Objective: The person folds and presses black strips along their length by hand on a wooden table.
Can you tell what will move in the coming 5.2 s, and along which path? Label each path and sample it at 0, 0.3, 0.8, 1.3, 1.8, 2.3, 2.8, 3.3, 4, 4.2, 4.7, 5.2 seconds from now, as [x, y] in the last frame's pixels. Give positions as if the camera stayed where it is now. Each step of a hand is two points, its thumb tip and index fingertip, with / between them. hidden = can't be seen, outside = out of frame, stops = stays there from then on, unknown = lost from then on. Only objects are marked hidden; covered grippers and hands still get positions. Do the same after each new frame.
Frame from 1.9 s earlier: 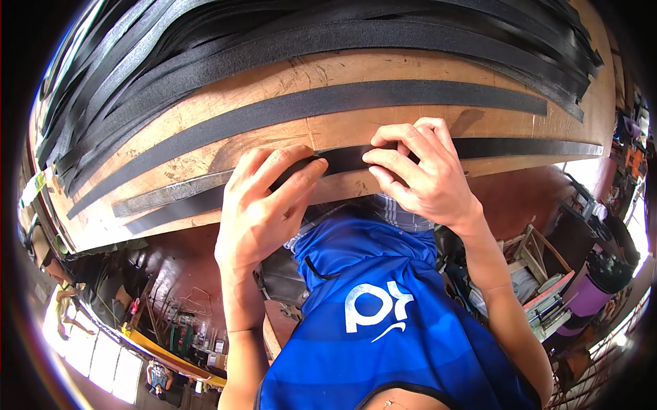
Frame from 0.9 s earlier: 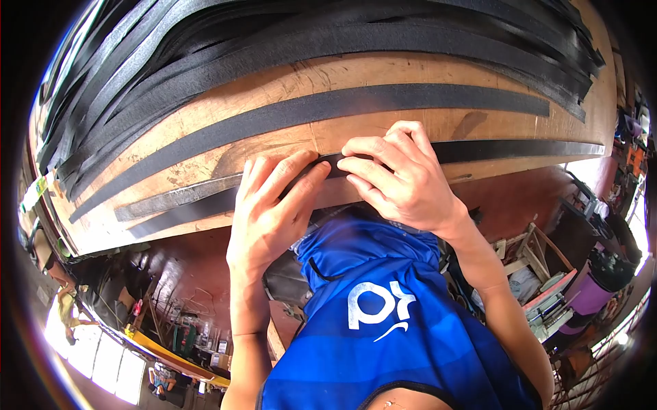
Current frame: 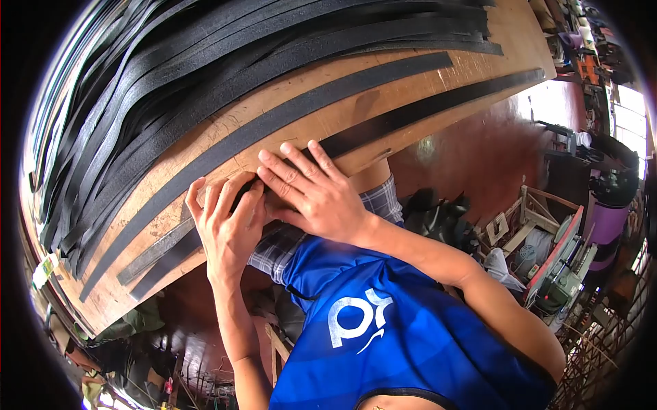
long black two-layer strip: [344, 141] [310, 157] [296, 163] [275, 176] [297, 163] [290, 168] [288, 171] [285, 172] [277, 175] [275, 177] [269, 180] [261, 182]
left hand: [256, 198]/[259, 186] [255, 195]/[257, 188] [256, 198]/[255, 181] [221, 227]/[212, 198] [237, 216]/[229, 183] [246, 215]/[242, 193] [246, 218]/[247, 195] [247, 216]/[246, 194] [243, 214]/[246, 192] stops
right hand: [276, 216]/[260, 168] [345, 165]/[348, 118] [344, 155]/[336, 125] [301, 177]/[293, 155] [332, 160]/[321, 140] [321, 168]/[313, 159] [329, 177]/[313, 164] [318, 176]/[307, 165] [308, 180]/[298, 171] [307, 182]/[291, 172] [298, 186]/[281, 176] [289, 185]/[271, 179]

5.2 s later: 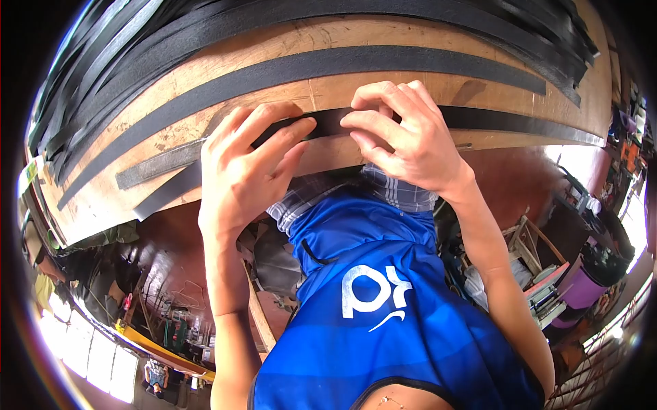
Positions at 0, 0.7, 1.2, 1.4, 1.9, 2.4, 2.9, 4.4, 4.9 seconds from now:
long black two-layer strip: [331, 122] [326, 124] [323, 127] [321, 126] [319, 124] [319, 124] [415, 116] [469, 107] [472, 108]
left hand: [296, 147]/[309, 122] [296, 151]/[307, 129] [294, 150]/[307, 126] [295, 146]/[307, 124] [295, 149]/[305, 126] [307, 146]/[310, 131] [302, 144]/[308, 133] [285, 147]/[293, 96] [251, 158]/[262, 119]
right hand: [360, 137]/[348, 124] [360, 143]/[346, 127] [347, 142]/[335, 134] [348, 148]/[336, 131] [340, 144]/[331, 131] [331, 144]/[327, 129] [313, 165]/[308, 110] [382, 130]/[384, 96] [384, 135]/[392, 105]

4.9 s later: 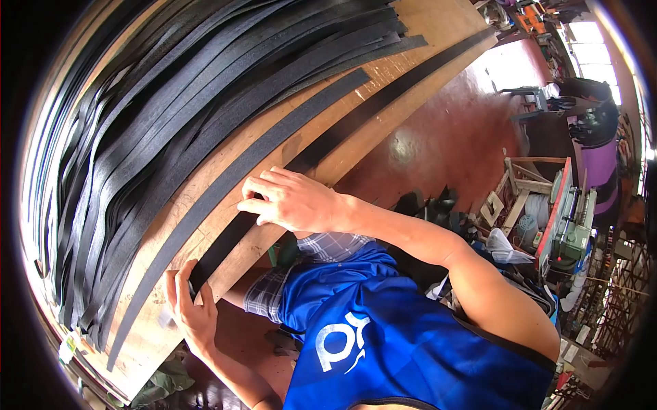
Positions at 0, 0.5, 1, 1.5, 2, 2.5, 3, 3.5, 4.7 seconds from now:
long black two-layer strip: [313, 154] [318, 155] [246, 220] [239, 227] [235, 232] [231, 235] [225, 243] [221, 248] [214, 255]
left hand: [202, 287]/[190, 263] [211, 295]/[192, 273] [215, 288]/[195, 269] [213, 284]/[198, 262] [215, 282]/[197, 260] [214, 280]/[196, 257] stops
right hand: [260, 229]/[248, 209] [264, 225]/[245, 205] [270, 218]/[253, 203] [262, 226]/[248, 217] [260, 227]/[245, 221] [256, 229]/[242, 224] [246, 238]/[234, 233] [242, 244]/[229, 238] [234, 249]/[221, 248]

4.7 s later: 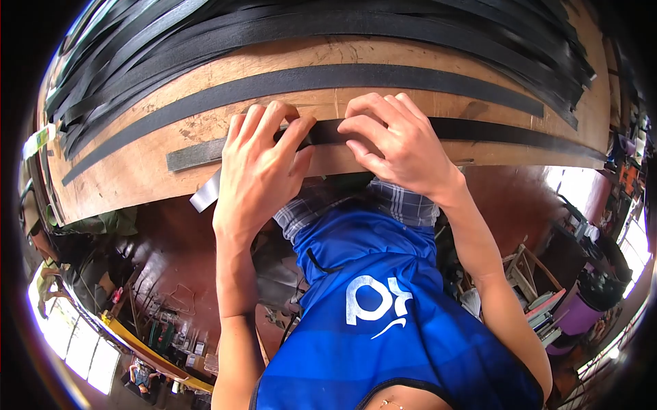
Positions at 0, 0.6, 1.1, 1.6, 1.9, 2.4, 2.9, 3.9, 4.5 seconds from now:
long black two-layer strip: [328, 131] [342, 131] [349, 130] [346, 129] [360, 127] [343, 129] [341, 131] [326, 132] [325, 132]
left hand: [301, 152]/[311, 116] [326, 144]/[334, 130] [328, 151]/[341, 136] [323, 154]/[339, 133] [243, 164]/[257, 122] [272, 164]/[279, 134] [266, 161]/[279, 135] stops
right hand: [353, 143]/[348, 131] [351, 144]/[348, 124] [365, 148]/[358, 130] [366, 152]/[356, 130] [401, 141]/[395, 126] [368, 144]/[363, 125] [369, 146]/[361, 131] [350, 143]/[346, 129] [353, 146]/[349, 132]

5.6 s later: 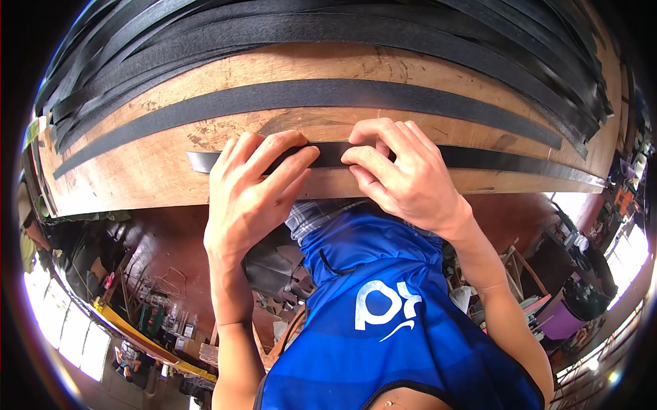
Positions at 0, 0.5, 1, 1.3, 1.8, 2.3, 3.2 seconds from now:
long black two-layer strip: [334, 155] [324, 154] [377, 154] [391, 156] [378, 156] [369, 156] [349, 153]
left hand: [298, 174]/[311, 150] [297, 172]/[310, 150] [335, 174]/[354, 151] [317, 178]/[338, 159] [314, 183]/[338, 160] [310, 179]/[338, 157] [319, 181]/[337, 157]
right hand: [361, 171]/[353, 160] [346, 171]/[338, 156] [402, 168]/[399, 157] [413, 172]/[412, 161] [398, 175]/[395, 162] [392, 176]/[389, 162] [365, 172]/[356, 158]

